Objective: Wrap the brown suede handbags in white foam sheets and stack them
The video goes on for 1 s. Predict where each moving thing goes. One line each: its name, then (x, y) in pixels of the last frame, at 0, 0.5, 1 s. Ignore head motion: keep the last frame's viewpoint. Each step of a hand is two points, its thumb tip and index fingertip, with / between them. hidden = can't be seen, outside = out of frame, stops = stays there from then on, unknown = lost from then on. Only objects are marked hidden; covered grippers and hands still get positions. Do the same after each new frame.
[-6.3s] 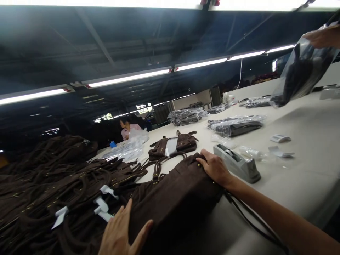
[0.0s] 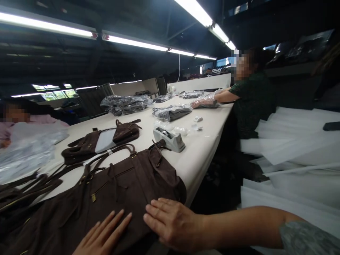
right hand: (153, 242)/(144, 220) (167, 176)/(160, 165) (186, 200)/(178, 192)

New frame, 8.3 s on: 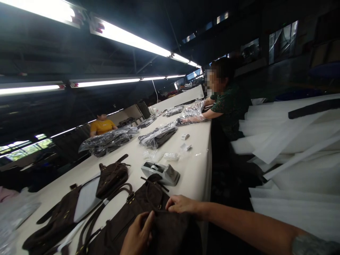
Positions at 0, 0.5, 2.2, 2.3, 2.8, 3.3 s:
brown suede handbag: (139, 230) (143, 220) outside outside outside outside
left hand: (154, 210)/(154, 218) (154, 200)/(147, 203) (171, 208)/(162, 212) (172, 214)/(159, 213) (182, 207)/(172, 211) outside/(178, 224)
right hand: (171, 214)/(166, 212) (164, 223)/(165, 205) (156, 220)/(153, 223) (162, 228)/(156, 233) unknown

